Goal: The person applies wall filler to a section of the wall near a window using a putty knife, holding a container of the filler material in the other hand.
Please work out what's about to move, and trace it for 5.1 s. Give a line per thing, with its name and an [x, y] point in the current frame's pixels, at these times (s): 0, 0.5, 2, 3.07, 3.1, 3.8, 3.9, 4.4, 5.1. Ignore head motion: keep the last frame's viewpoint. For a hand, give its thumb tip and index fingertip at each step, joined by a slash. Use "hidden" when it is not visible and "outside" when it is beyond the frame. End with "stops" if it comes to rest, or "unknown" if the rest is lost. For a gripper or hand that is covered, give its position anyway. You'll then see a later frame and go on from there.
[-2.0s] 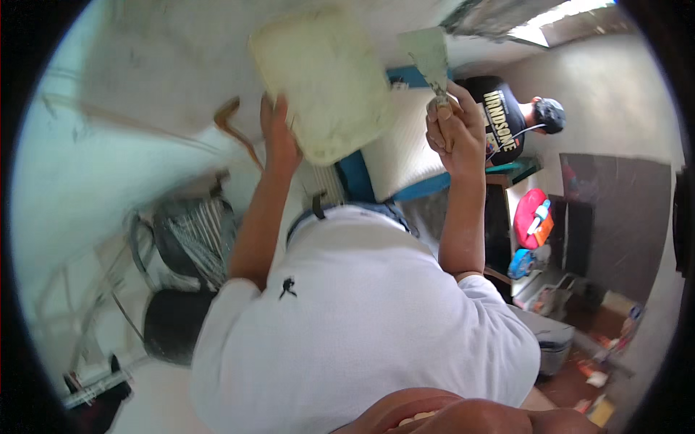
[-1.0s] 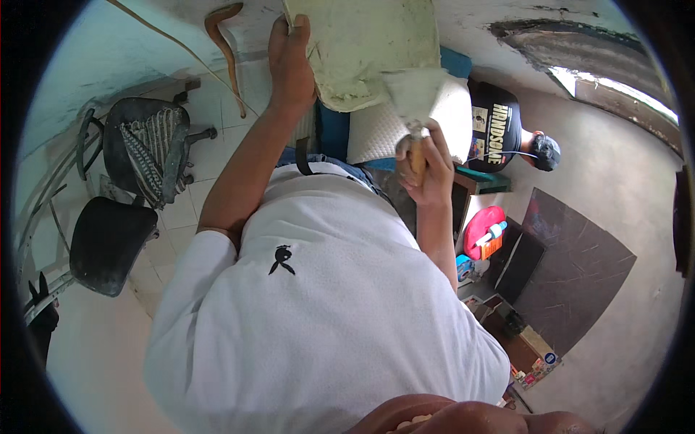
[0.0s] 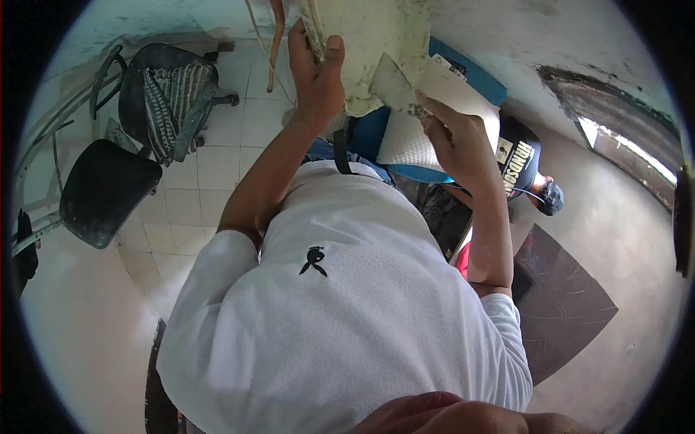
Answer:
pale rectangular plastic filler container: [371, 46] [322, 27] [367, 42] [349, 25] [348, 26] [357, 35] [354, 37] [361, 41] [363, 42]
putty knife with wooden handle: [410, 103] [363, 101] [515, 114] hidden hidden [664, 136] [657, 143] [659, 147] hidden
left hand: [341, 39]/[326, 18] [301, 41]/[280, 28] [338, 45]/[321, 25] [310, 18]/[306, 14] [312, 17]/[307, 14] [324, 30]/[313, 20] [321, 32]/[311, 22] [330, 34]/[318, 25] [331, 31]/[326, 27]
right hand: [433, 122]/[424, 95] [380, 111]/[371, 97] [508, 138]/[507, 110] unknown

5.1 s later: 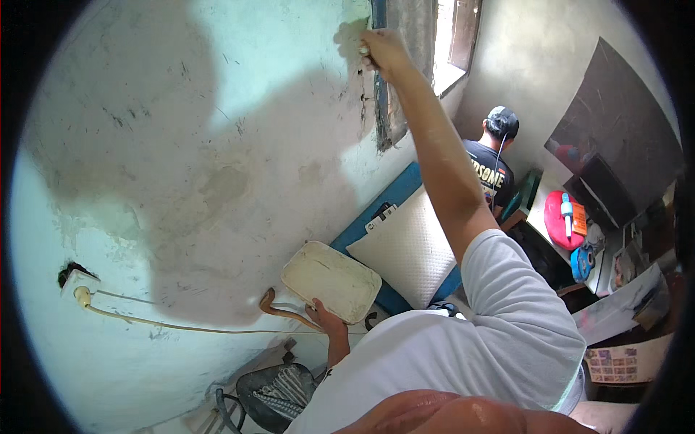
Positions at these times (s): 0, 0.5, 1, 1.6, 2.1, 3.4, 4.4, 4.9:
pale rectangular plastic filler container: [331, 282] [323, 287] [333, 289] [331, 297] [333, 288] [319, 287] [319, 296] [321, 296]
putty knife with wooden handle: [367, 39] [342, 39] [361, 58] [339, 30] [353, 29] [358, 69] [327, 67] [351, 37]
left hand: [313, 299]/[311, 297] [307, 304]/[302, 300] [316, 305]/[309, 302] [317, 316]/[312, 312] [316, 306]/[309, 301] [303, 310]/[301, 298] [306, 318]/[305, 308] [307, 320]/[307, 312]
right hand: [358, 36]/[358, 43] [321, 47]/[327, 46] [356, 64]/[364, 56] [319, 32]/[327, 34] [350, 33]/[357, 30] [348, 72]/[358, 65] [305, 80]/[320, 74] [338, 42]/[349, 38]

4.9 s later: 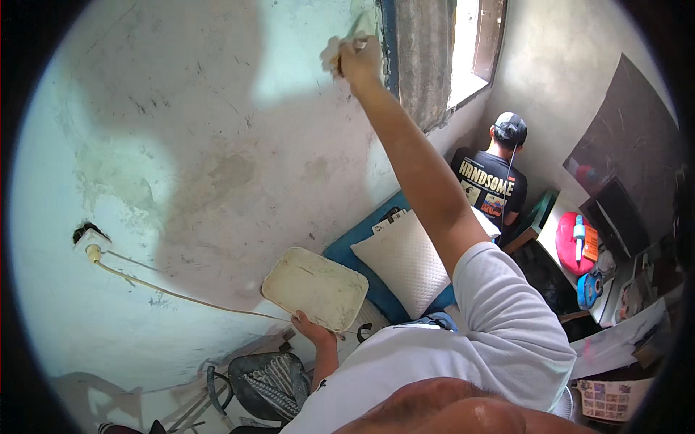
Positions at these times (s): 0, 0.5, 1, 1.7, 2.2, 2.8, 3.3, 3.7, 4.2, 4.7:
pale rectangular plastic filler container: [314, 290] [324, 271] [354, 251] [355, 266] [330, 275] [346, 286] [341, 283] [342, 278] stops
putty knife with wooden handle: [356, 39] [397, 202] [422, 243] [400, 279] [396, 243] [382, 72] [371, 69] [378, 87] [405, 65] [402, 57]
left hand: [296, 311]/[298, 304] [304, 297]/[302, 283] [324, 277]/[322, 264] [338, 284]/[326, 280] [325, 295]/[306, 296] [335, 307]/[324, 302] [330, 303]/[320, 302] [330, 298]/[319, 298] [330, 296]/[325, 294] [331, 294]/[328, 293]
right hand: [343, 44]/[355, 40] [410, 209]/[399, 199] [441, 248]/[428, 242] [419, 273]/[411, 274] [414, 239]/[400, 238] [383, 96]/[384, 78] [368, 91]/[368, 73] [380, 109]/[381, 93] [419, 72]/[413, 66] [416, 58]/[408, 52]

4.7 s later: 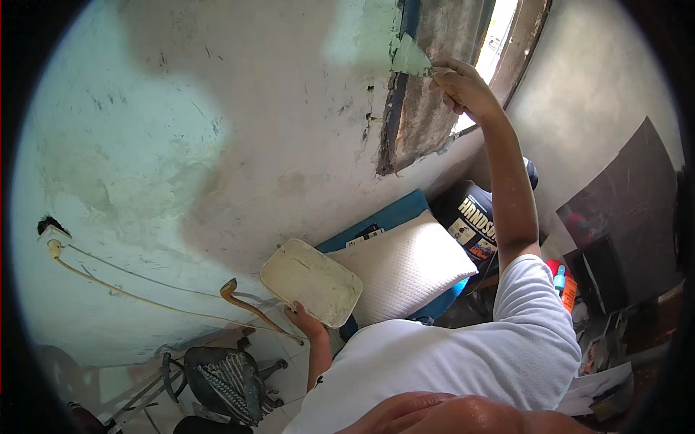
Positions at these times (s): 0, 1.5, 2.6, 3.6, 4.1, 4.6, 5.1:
pale rectangular plastic filler container: [312, 283] [271, 301] [286, 303] [278, 307] [289, 310] [299, 298] [303, 287]
putty knife with wooden handle: [424, 67] [382, 49] [362, 112] [355, 110] [344, 100] [343, 70] [371, 72]
left hand: [294, 301]/[292, 298] [253, 315]/[254, 310] [263, 320]/[264, 315] [257, 319]/[258, 313] [269, 328]/[269, 320] [280, 316]/[278, 308] [283, 307]/[281, 300]
right hand: [439, 72]/[431, 63] [365, 59]/[371, 56] [354, 124]/[370, 106] [355, 134]/[354, 116] [345, 123]/[344, 104] [343, 96]/[341, 77] [367, 96]/[371, 78]

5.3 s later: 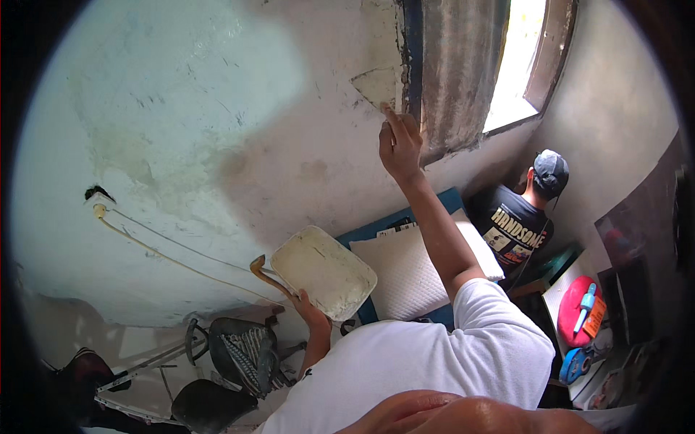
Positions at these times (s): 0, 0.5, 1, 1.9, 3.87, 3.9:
pale rectangular plastic filler container: [324, 273] [319, 281] [322, 276] [326, 243] [316, 267] [316, 266]
putty knife with wooden handle: [383, 100] [371, 99] [359, 51] [372, 265] hidden hidden
left hand: [300, 290]/[303, 283] [298, 298]/[298, 291] [301, 292]/[302, 286] [273, 256]/[266, 240] [271, 289]/[284, 276] [271, 289]/[284, 275]
right hand: [388, 124]/[386, 106] [377, 120]/[371, 103] [366, 75]/[360, 58] [390, 262]/[378, 263] [331, 203]/[324, 213] [328, 205]/[322, 214]

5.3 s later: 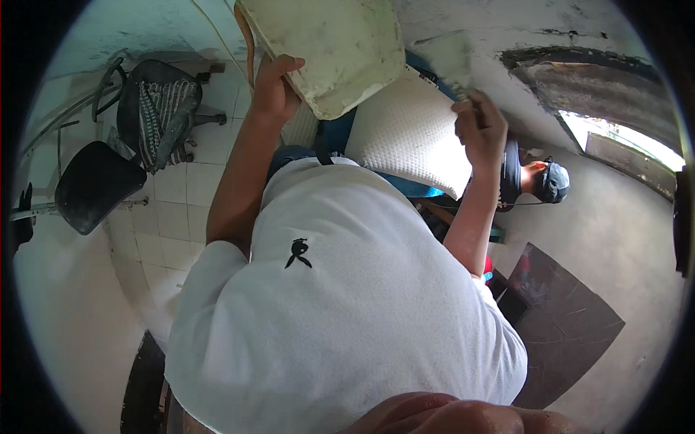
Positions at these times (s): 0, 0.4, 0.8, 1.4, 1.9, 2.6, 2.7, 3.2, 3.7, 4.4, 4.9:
pale rectangular plastic filler container: [328, 49] [322, 51] [309, 53] [301, 41] [323, 51] [316, 51] [318, 52] [336, 52] [380, 42] [371, 71] [379, 96]
putty knife with wooden handle: [456, 82] [381, 86] [356, 106] [414, 88] [590, 71] [621, 39] [621, 40] [611, 63] [447, 101] [422, 122] [416, 142]
left hand: [298, 59]/[313, 34] [311, 59]/[306, 30] [312, 63]/[295, 42] [295, 69]/[281, 54] [308, 75]/[301, 51] [304, 75]/[292, 48] [305, 73]/[296, 52] [315, 72]/[314, 53] [358, 51]/[370, 36] [357, 61]/[362, 53] [375, 77]/[381, 77]
right hand: [463, 105]/[462, 87] [400, 103]/[393, 80] [372, 118]/[364, 100] [432, 109]/[420, 87] [572, 68]/[589, 75] [601, 37]/[619, 41] [600, 38]/[618, 41] [595, 70]/[608, 66] [456, 129]/[452, 99] [448, 147]/[436, 123] [444, 147]/[428, 134]

